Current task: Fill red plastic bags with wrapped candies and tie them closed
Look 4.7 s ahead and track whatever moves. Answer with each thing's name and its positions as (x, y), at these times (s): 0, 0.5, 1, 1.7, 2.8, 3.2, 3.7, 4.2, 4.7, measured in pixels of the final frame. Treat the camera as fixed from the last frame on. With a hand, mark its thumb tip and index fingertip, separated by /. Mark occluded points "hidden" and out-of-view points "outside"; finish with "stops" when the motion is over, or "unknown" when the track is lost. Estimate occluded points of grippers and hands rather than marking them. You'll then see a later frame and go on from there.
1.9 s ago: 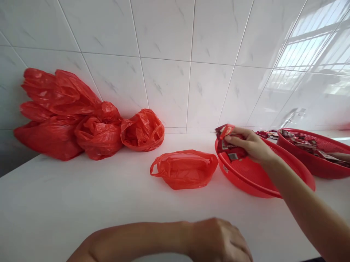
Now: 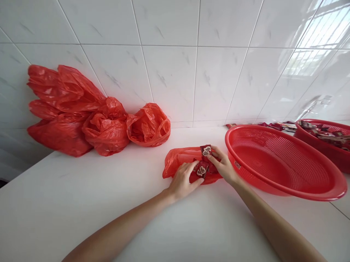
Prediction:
red candy packet with gold characters: (206, 165) (203, 162) (200, 159) (201, 153) (201, 157) (202, 156) stops
dark red candy with white oval label: (206, 151) (210, 150) (210, 152) (217, 148) (210, 169) stops
dark red candy with white emblem: (201, 171) (188, 163) (186, 162) hidden hidden hidden hidden hidden hidden
left hand: (201, 178)/(200, 163) (191, 167)/(192, 156) (200, 174)/(204, 166) (200, 158)/(199, 145) (201, 163)/(200, 159) (200, 159)/(200, 166) (202, 163)/(199, 169) (200, 162)/(196, 171) (200, 161)/(196, 171)
right hand: (206, 154)/(204, 147) (208, 152)/(207, 147) (207, 152)/(207, 153) (212, 149)/(212, 150) (207, 155)/(208, 153) (209, 152)/(207, 153) (212, 151)/(210, 152) stops

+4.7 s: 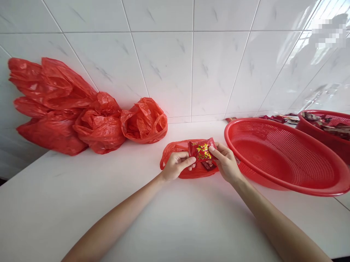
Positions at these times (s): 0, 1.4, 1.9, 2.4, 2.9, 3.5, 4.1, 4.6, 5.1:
red candy packet with gold characters: (201, 151) (202, 152) (199, 162) (203, 162) (197, 151) (197, 152) (193, 152) (202, 165) (202, 165)
dark red candy with white oval label: (208, 164) (208, 165) (208, 165) (208, 164) (209, 164) (208, 164) (209, 164) (211, 151) (203, 158)
left hand: (198, 158)/(193, 168) (196, 158)/(196, 161) (197, 153)/(197, 152) (196, 151)/(196, 157) (200, 157)/(199, 158) (201, 159)/(199, 161) (196, 156)/(193, 158) (188, 165)/(198, 150) (192, 166)/(197, 151)
right hand: (209, 146)/(207, 148) (208, 148)/(205, 148) (206, 150)/(206, 157) (209, 147)/(212, 159) (208, 147)/(205, 158) (207, 149)/(206, 161) (210, 168)/(213, 167) (213, 151)/(207, 149) (204, 156)/(199, 152)

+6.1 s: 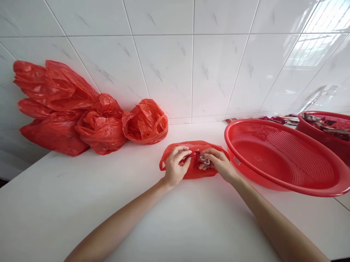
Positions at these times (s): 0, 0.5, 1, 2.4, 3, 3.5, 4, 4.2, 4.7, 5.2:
red candy with white rectangular label: (189, 156) (197, 155) (198, 157) (199, 155) (196, 157) (196, 154) (200, 160) stops
dark red candy with white oval label: (204, 159) (211, 155) (210, 163) (211, 164) (204, 168) (201, 172) (208, 171) (212, 164) (210, 163) (208, 166)
left hand: (188, 156)/(192, 153) (197, 162)/(194, 149) (202, 163)/(203, 153) (200, 156)/(204, 158) (196, 154)/(197, 158) (194, 150)/(196, 157) (200, 158)/(200, 157) (200, 157)/(199, 157) (199, 157)/(199, 156) (199, 153)/(199, 155)
right hand: (202, 152)/(202, 156) (202, 154)/(204, 157) (202, 154)/(209, 163) (202, 152)/(205, 160) (199, 159)/(205, 167) (195, 164)/(197, 170) (203, 166)/(206, 172) (200, 165)/(206, 171) (203, 158)/(206, 167) (204, 154)/(215, 166)

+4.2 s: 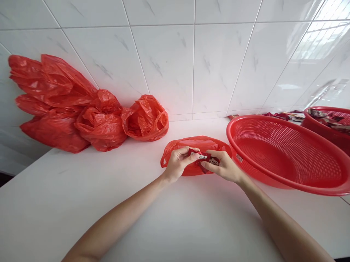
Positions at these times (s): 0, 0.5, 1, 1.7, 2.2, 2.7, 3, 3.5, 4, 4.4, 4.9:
open red plastic bag: (196, 155) (196, 155) (196, 155) (196, 155) (192, 158) (191, 164) stops
red candy with white rectangular label: (201, 156) (201, 158) (201, 157) (186, 152) (187, 154) stops
small orange-red candy: hidden hidden hidden hidden hidden hidden hidden (187, 164) (191, 165) (195, 169) (197, 169)
dark red candy with white oval label: (213, 162) (211, 161) (209, 163) (206, 151) (206, 151) (206, 154) (206, 156) (210, 163) (208, 164) (206, 171) (203, 169)
left hand: (201, 155)/(200, 154) (200, 155)/(200, 153) (200, 151)/(200, 153) (184, 151)/(186, 144) (198, 170)/(196, 151) (187, 169)/(188, 173) (185, 168)/(183, 180) (184, 168)/(190, 161) (190, 169)/(194, 163) (193, 171)/(196, 164) (196, 174)/(197, 165)
right hand: (201, 162)/(207, 168) (204, 156)/(207, 165) (205, 151)/(216, 163) (205, 150)/(205, 147) (205, 151)/(206, 148) (204, 154)/(206, 151) (202, 157)/(205, 153) (209, 165)/(208, 158) (206, 166)/(204, 158) (198, 173)/(197, 170) (197, 173)/(199, 175)

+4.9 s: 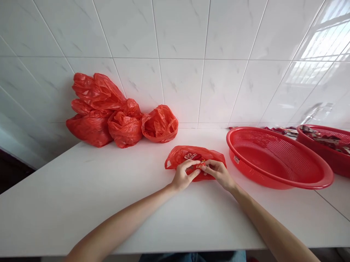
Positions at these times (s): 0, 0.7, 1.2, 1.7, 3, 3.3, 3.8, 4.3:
left hand: (199, 170)/(201, 163) (200, 168)/(199, 162) (197, 164)/(199, 168) (197, 164)/(197, 171) (196, 164)/(197, 172) (196, 164)/(196, 173) stops
right hand: (201, 166)/(203, 170) (202, 164)/(204, 170) (204, 162)/(205, 169) (203, 163)/(208, 172) (204, 162)/(205, 170) (204, 162)/(206, 169) stops

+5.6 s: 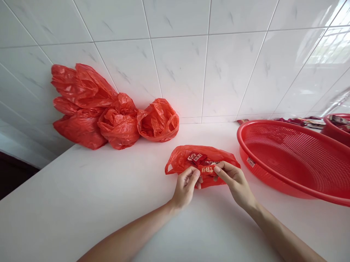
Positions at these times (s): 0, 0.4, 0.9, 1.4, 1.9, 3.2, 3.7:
small orange-red candy: (207, 170) (208, 169) (206, 172) (193, 171) hidden hidden hidden
left hand: (201, 170)/(199, 181) (200, 170)/(199, 181) (206, 178)/(203, 169) (201, 173)/(200, 160) (207, 177)/(203, 165) stops
right hand: (215, 167)/(217, 177) (215, 166)/(217, 177) (213, 168)/(214, 178) (213, 168)/(212, 159) (210, 172)/(208, 166) (209, 174)/(208, 167) (211, 172)/(209, 171)

